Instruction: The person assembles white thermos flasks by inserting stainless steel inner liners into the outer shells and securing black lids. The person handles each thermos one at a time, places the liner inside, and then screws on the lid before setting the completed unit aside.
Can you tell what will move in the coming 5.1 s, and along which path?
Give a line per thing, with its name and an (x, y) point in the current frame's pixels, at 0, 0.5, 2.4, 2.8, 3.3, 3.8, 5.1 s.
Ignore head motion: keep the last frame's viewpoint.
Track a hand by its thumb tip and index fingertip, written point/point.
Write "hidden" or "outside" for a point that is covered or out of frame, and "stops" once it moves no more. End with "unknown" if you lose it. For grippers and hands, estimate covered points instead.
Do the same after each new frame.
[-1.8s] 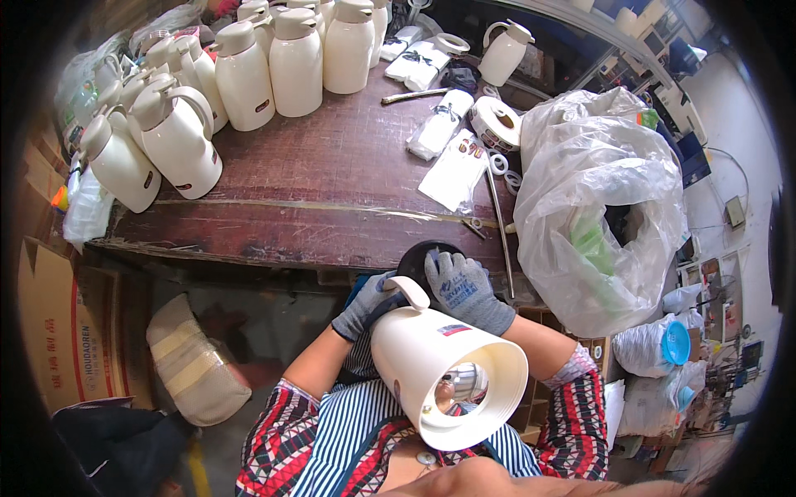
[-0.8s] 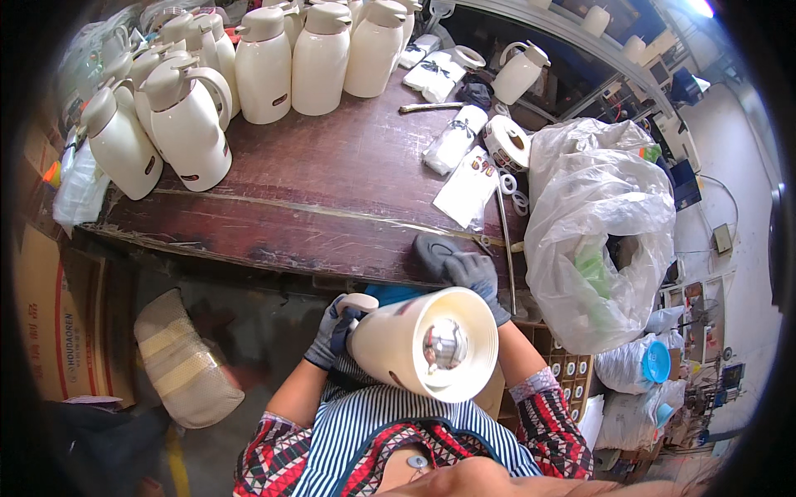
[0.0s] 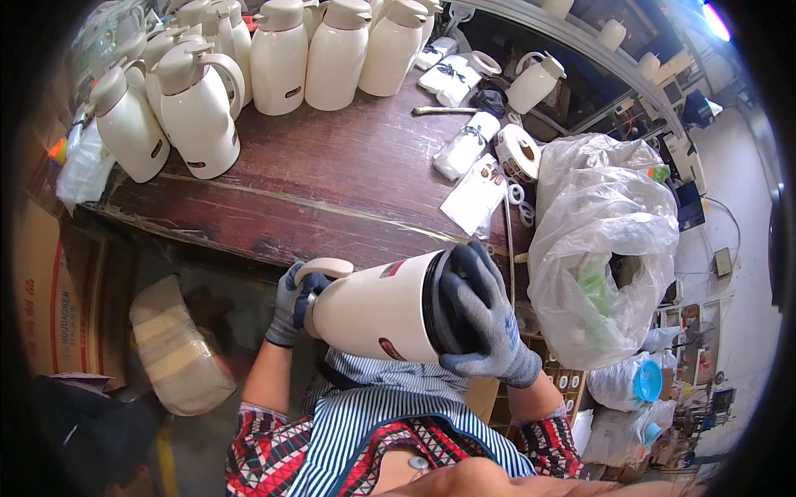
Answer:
white thermos flask: (379, 308) (397, 338) (439, 339) (381, 311) (427, 345) (470, 357) (482, 375)
black round base lid: (450, 304) (469, 348) (493, 346) (440, 297) (496, 341) (516, 358) (508, 378)
small metal T-shaped key: (488, 254) (488, 254) (488, 254) (501, 280) (520, 326) (527, 335) (531, 360)
left hand: (316, 274)/(330, 269) (344, 280)/(350, 273) (385, 326)/(370, 321) (313, 293)/(307, 293) (366, 318)/(373, 315) (505, 373)/(522, 330) (475, 399)/(501, 371)
right hand: (437, 366)/(442, 280) (473, 414)/(460, 340) (495, 325)/(476, 306) (464, 294)/(471, 270) (516, 336)/(516, 323) (518, 346)/(515, 338) (520, 374)/(524, 369)

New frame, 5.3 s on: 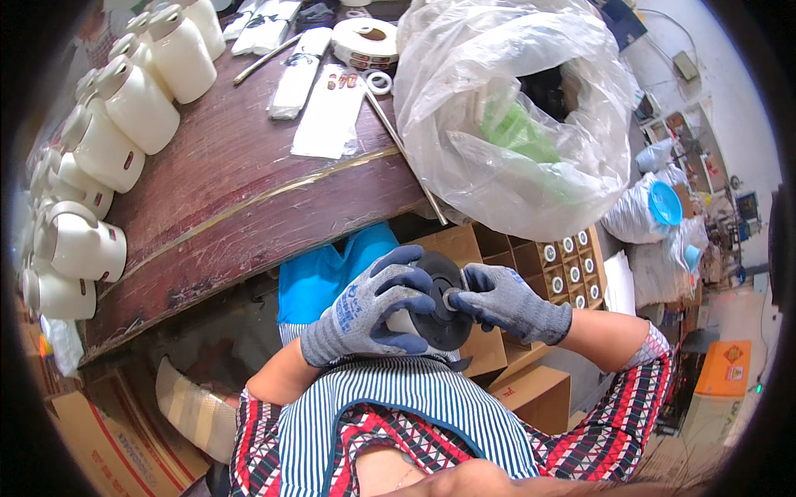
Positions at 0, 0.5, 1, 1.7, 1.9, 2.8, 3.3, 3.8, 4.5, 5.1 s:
white thermos flask: (404, 317) (379, 332) (392, 319) (338, 334) (331, 327) (401, 301) (373, 278) (344, 303) (292, 304) (297, 301)
black round base lid: (439, 301) (418, 324) (429, 301) (362, 325) (366, 303) (482, 297) (467, 265) (437, 280) (331, 266) (351, 262)
small metal T-shaped key: (451, 298) (446, 294) (441, 291) hidden hidden (358, 178) (358, 178) (358, 178) (352, 231) (349, 246)
left hand: (419, 350)/(431, 304) (393, 368)/(403, 321) (415, 352)/(415, 305) (331, 372)/(322, 348) (336, 351)/(332, 326) (327, 276)/(322, 262) (273, 279)/(265, 267) (248, 306)/(238, 295) (227, 317)/(229, 316) (223, 324)/(217, 319)
right hand: (449, 297)/(463, 301) (449, 327)/(443, 325) (439, 289)/(455, 297) (377, 217)/(368, 203) (357, 189)/(351, 170) (469, 304)/(475, 258) (466, 279)/(463, 237) (437, 250)/(403, 222) (380, 237)/(361, 223) (354, 261)/(353, 258)

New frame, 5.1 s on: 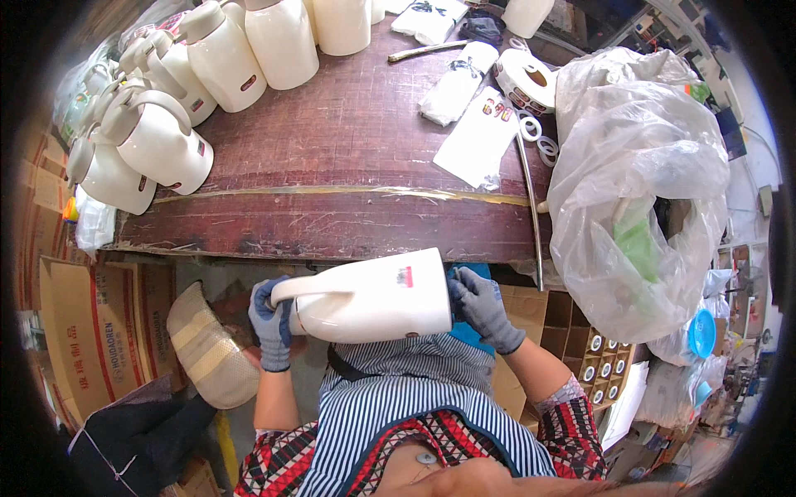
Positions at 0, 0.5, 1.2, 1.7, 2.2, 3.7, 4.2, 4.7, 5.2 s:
white thermos flask: (371, 299) (336, 320) (141, 133) (128, 119) hidden hidden hidden hidden hidden
small metal T-shaped key: (456, 277) (469, 247) (484, 210) (507, 208) stops
white thermos flask: (225, 61) (225, 61) (225, 61) (224, 75) (235, 87) (487, 325) (433, 294) (422, 332) (372, 325)
shiny silver inner liner: hidden hidden hidden hidden hidden (580, 372) (527, 331) (505, 347) (493, 360)
left hand: (290, 294)/(284, 285) (266, 346)/(270, 331) (165, 113)/(174, 99) (237, 19)/outside (203, 61)/(202, 27) (554, 415)/(581, 324) (380, 262)/(375, 227) (365, 279)/(368, 258) (325, 255)/(335, 244)
right hand: (447, 289)/(446, 285) (421, 312)/(416, 320) (482, 220)/(487, 196) (496, 228)/(505, 207) (493, 307)/(510, 284) (595, 403)/(585, 361) (554, 356)/(551, 332) (534, 361)/(538, 336) (529, 374)/(522, 355)

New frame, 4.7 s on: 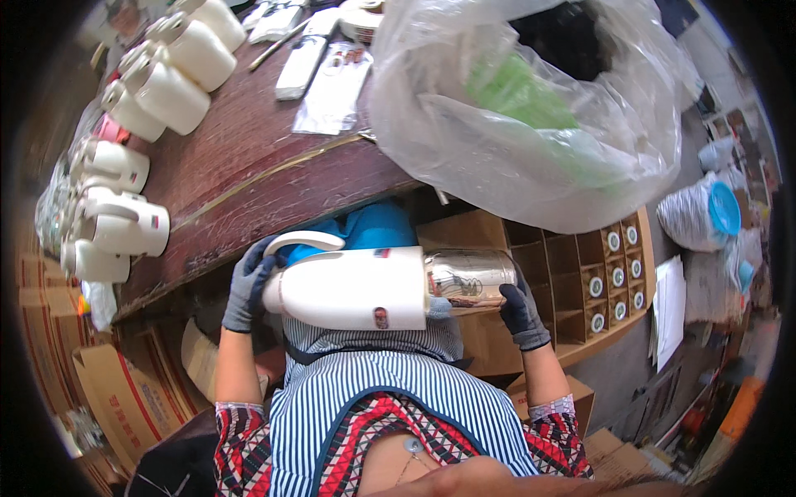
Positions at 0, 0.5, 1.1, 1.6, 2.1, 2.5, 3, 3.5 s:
white thermos flask: (351, 290) (313, 298) (376, 290) (394, 286) (398, 290) (394, 295) (389, 294) (386, 297)
shiny silver inner liner: (463, 282) (460, 300) (475, 288) hidden hidden hidden hidden hidden
left hand: (273, 256)/(276, 238) (242, 249)/(254, 237) (307, 241)/(308, 218) (346, 254)/(348, 220) (351, 253)/(351, 220) (350, 261)/(354, 226) (333, 257)/(339, 224) (327, 257)/(332, 226)
right hand: (502, 289)/(501, 260) (506, 305)/(497, 286) (475, 300)/(467, 282) (447, 290)/(445, 267) (448, 296)/(444, 275) (441, 316)/(438, 288) (447, 324)/(440, 296) (438, 324)/(437, 292)

